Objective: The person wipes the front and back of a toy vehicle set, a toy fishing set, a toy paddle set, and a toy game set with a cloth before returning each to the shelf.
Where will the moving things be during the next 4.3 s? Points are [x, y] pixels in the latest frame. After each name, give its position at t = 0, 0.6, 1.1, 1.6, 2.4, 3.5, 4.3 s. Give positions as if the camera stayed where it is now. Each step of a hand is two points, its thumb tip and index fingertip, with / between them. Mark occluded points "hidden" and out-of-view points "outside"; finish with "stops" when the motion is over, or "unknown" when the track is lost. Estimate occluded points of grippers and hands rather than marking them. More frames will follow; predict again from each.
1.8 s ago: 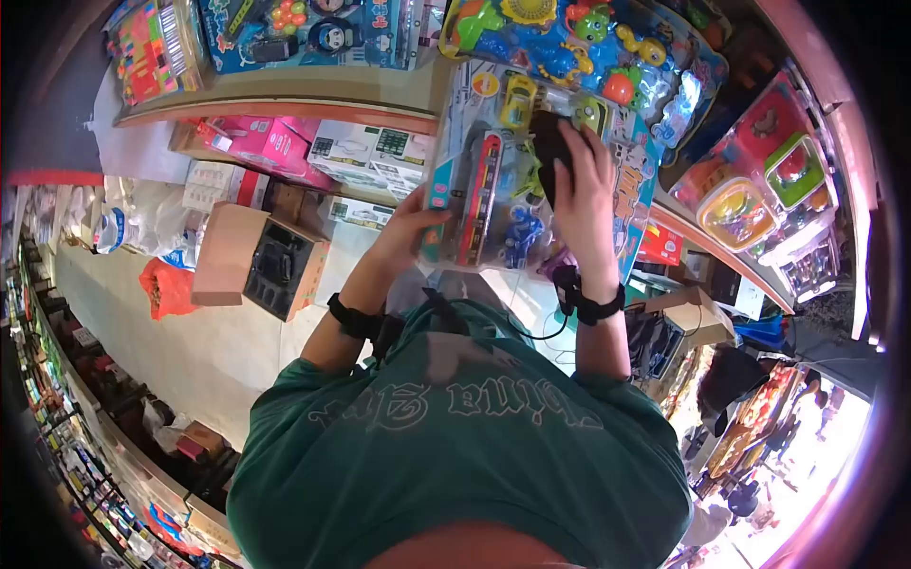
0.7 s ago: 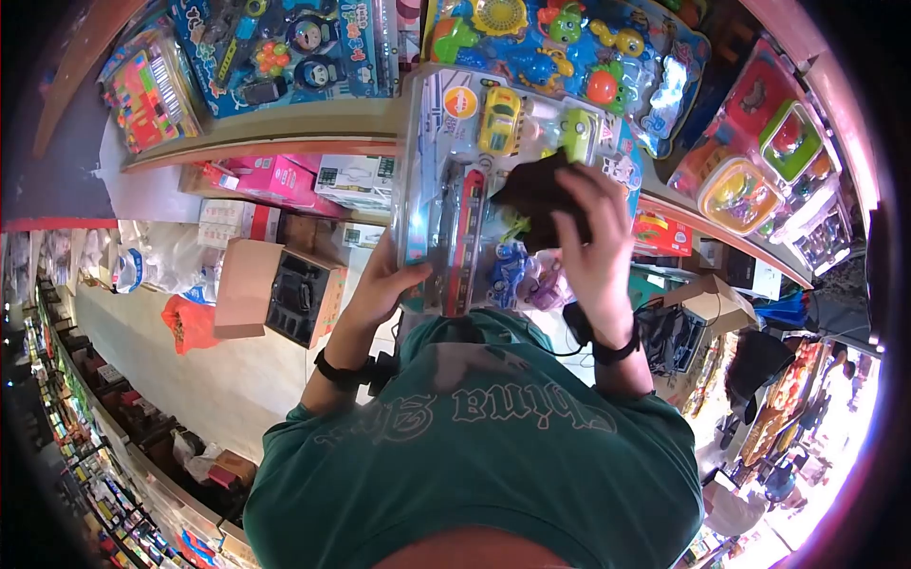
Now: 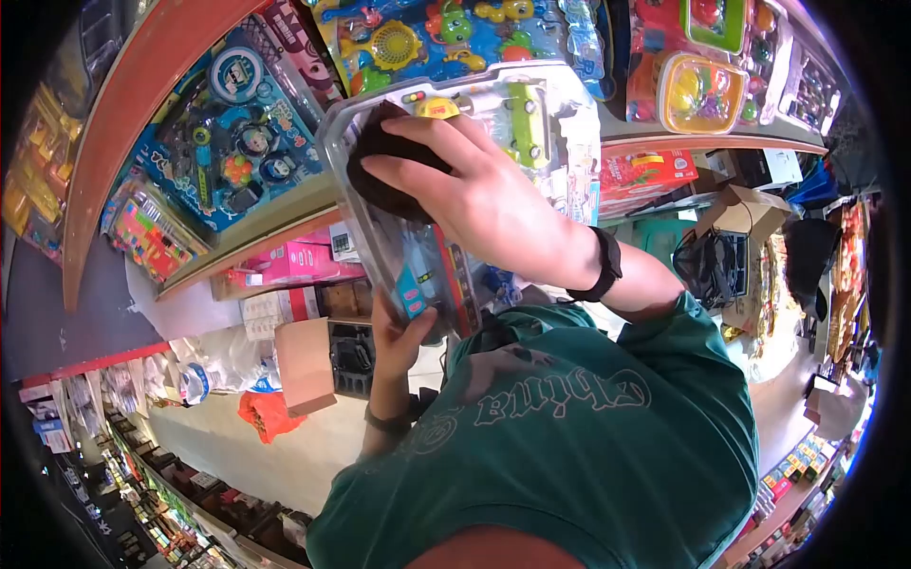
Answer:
toy vehicle set in clear blister pack: [470, 185] [467, 201] [473, 202] [456, 216] [476, 216] [483, 210] [485, 209]
dark brown cloth: [390, 164] [518, 144] [514, 137] [525, 145] [528, 218] [437, 243] [426, 303]
left hand: [430, 311]/[401, 266] [417, 299]/[389, 263] [424, 305]/[389, 264] [408, 310]/[377, 273] [401, 294]/[395, 264] [376, 288]/[409, 261] [379, 287]/[409, 264]
right hand: [432, 194]/[383, 163] [545, 169]/[532, 135] [529, 156]/[523, 114] [545, 166]/[530, 135] [555, 226]/[534, 197] [472, 259]/[442, 228] [457, 302]/[419, 280]

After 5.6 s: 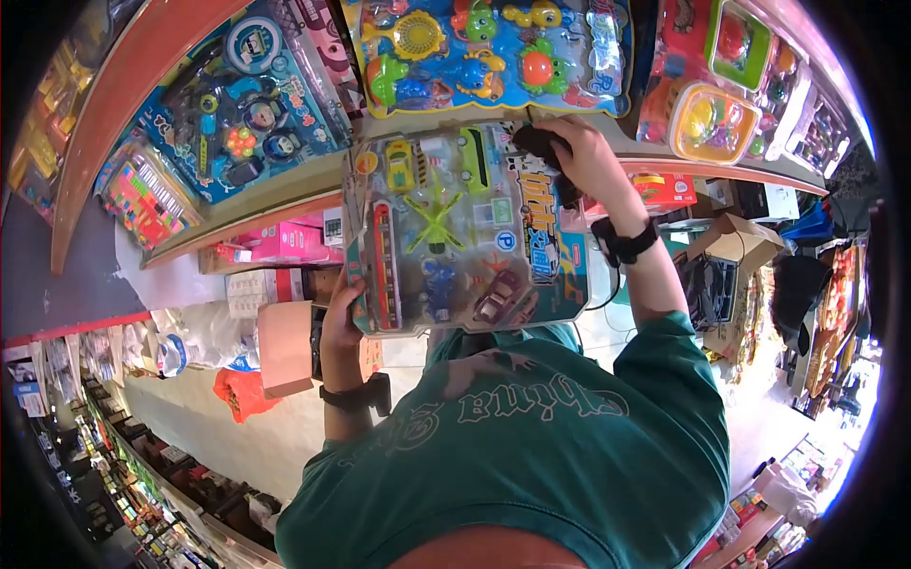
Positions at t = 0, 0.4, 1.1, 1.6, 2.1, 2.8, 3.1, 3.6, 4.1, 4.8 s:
toy vehicle set in clear blister pack: [463, 228] [463, 223] [464, 221] [466, 222] [459, 222] [464, 218] [463, 214] [450, 223] [424, 241] [384, 275]
dark brown cloth: [544, 151] [543, 127] [590, 173] [522, 135] [553, 138] [583, 252] [576, 228] [567, 249] [509, 306] [392, 361]
left hand: [360, 284]/[362, 253] [359, 281]/[362, 253] [359, 279]/[358, 251] [362, 279]/[363, 247] [363, 279]/[365, 248] [362, 273]/[365, 246] [365, 273]/[365, 246] [365, 269]/[374, 249] [359, 288]/[360, 258] [349, 349]/[336, 302]
right hand: [555, 143]/[542, 125] [559, 127]/[547, 104] [603, 166]/[590, 142] [527, 126]/[513, 113] [567, 138]/[559, 115] [598, 252]/[593, 230] [592, 233]/[591, 208] [575, 266]/[583, 241] [511, 309]/[529, 289] [395, 363]/[391, 343]

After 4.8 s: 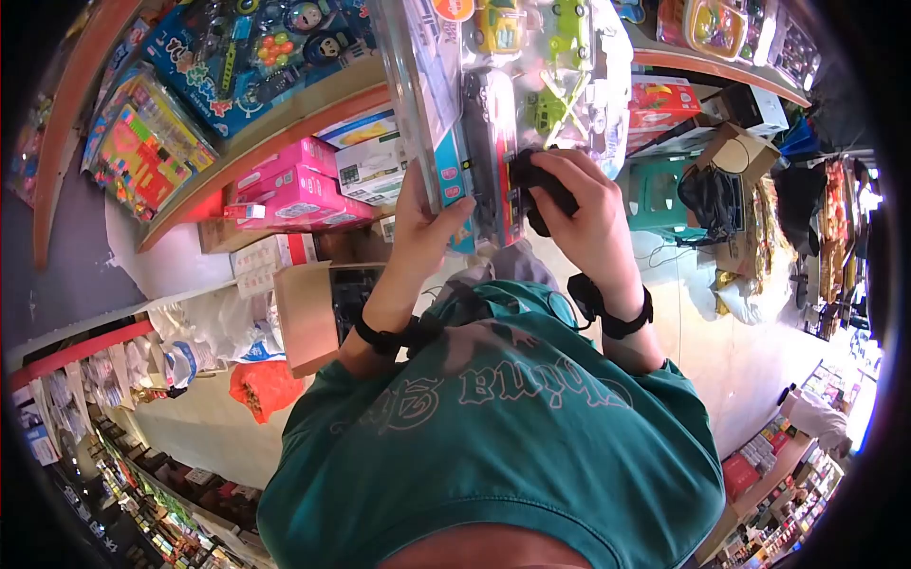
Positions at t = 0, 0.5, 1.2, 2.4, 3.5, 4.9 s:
toy vehicle set in clear blister pack: [512, 100] [476, 118] [385, 115] [616, 57] [585, 78] [532, 91]
dark brown cloth: [541, 185] [550, 215] [544, 215] [625, 183] [681, 115] [430, 46]
left hand: [469, 200]/[443, 150] [436, 228]/[413, 184] [363, 256]/[310, 195] [508, 125]/[472, 100] [506, 167]/[511, 156] [469, 187]/[471, 161]
right hand: [543, 189]/[541, 158] [557, 219]/[546, 192] [546, 232]/[549, 163] [647, 144]/[630, 153] [696, 121]/[686, 94] [445, 66]/[431, 41]

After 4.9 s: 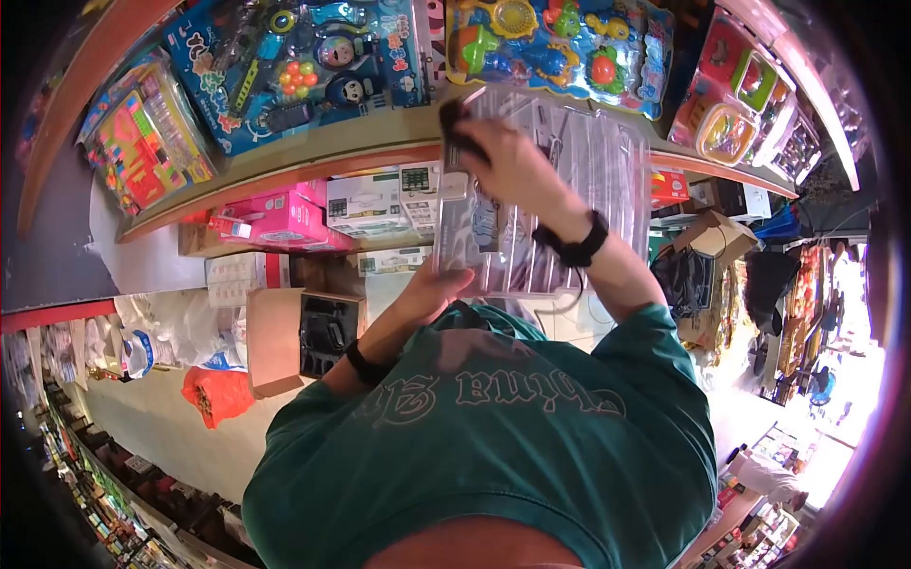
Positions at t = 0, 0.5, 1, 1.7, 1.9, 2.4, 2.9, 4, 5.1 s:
toy vehicle set in clear blister pack: [544, 192] [521, 186] [528, 186] [527, 193] [529, 194] [528, 190] [529, 189] [523, 176] [528, 175]
dark brown cloth: [461, 131] [543, 120] [470, 215] [577, 145] [538, 208] [647, 139] [471, 230] [422, 159] [513, 222]
left hand: [467, 275]/[472, 247] [454, 264]/[461, 243] [452, 272]/[456, 248] [444, 267]/[450, 241] [444, 262]/[450, 239] [438, 259]/[440, 231] [444, 266]/[448, 234] [461, 258]/[460, 219] [457, 255]/[457, 222]
right hand: [471, 156]/[463, 126] [551, 133]/[551, 96] [486, 242]/[468, 213] [593, 155]/[597, 129] [554, 223]/[549, 196] [657, 158]/[671, 129] [470, 269]/[457, 243] [446, 178]/[435, 148] [523, 242]/[524, 210]

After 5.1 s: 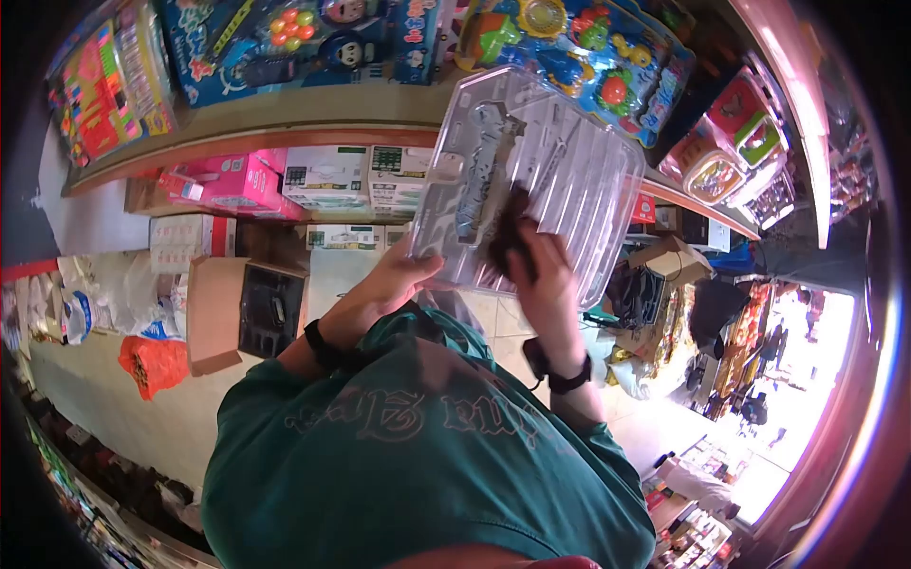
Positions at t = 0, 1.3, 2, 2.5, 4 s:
toy vehicle set in clear blister pack: [530, 185] [525, 198] [520, 197] [520, 188] [646, 133]
dark brown cloth: [510, 235] [613, 167] [619, 280] [595, 282] [695, 211]
left hand: [441, 258]/[442, 221] [413, 255]/[421, 228] [408, 250]/[417, 225] [414, 241]/[376, 169] [574, 48]/[538, 18]
right hand: [516, 256]/[524, 224] [628, 171]/[636, 154] [635, 282]/[628, 265] [613, 262]/[600, 256] [723, 181]/[707, 179]

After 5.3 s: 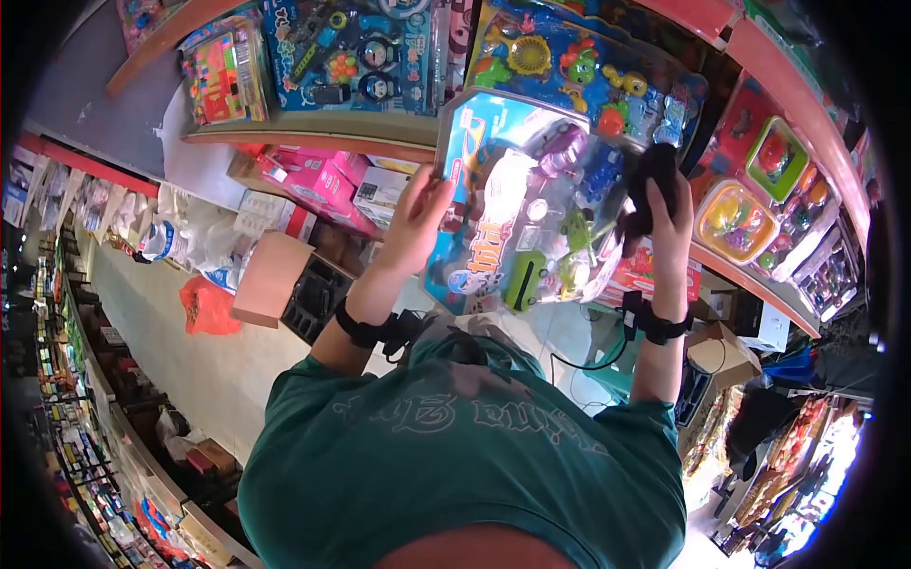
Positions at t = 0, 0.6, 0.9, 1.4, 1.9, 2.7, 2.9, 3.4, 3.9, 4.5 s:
toy vehicle set in clear blister pack: [530, 206] [540, 221] [530, 218] [511, 204] [455, 175] [348, 48] [347, 54] [340, 62] stops
dark brown cloth: [649, 188] [490, 141] [562, 160] [593, 301] [565, 267] [407, 106] [397, 114] [409, 120] [575, 213] [625, 252]
left hand: [447, 180]/[454, 173] [454, 214]/[455, 192] [445, 212]/[445, 193] [414, 184]/[420, 174] [337, 144]/[344, 133] [267, 44]/[274, 46] [264, 46]/[270, 45] [281, 57]/[263, 46] [418, 128]/[423, 117] [503, 96]/[472, 75]
right hand: [655, 183]/[660, 169] [514, 192]/[502, 150] [579, 185]/[586, 152] [610, 287]/[595, 266] [586, 250]/[571, 232] [415, 87]/[420, 80] [404, 94]/[412, 87] [419, 102]/[423, 92] [612, 206]/[600, 184] [658, 248]/[645, 230]

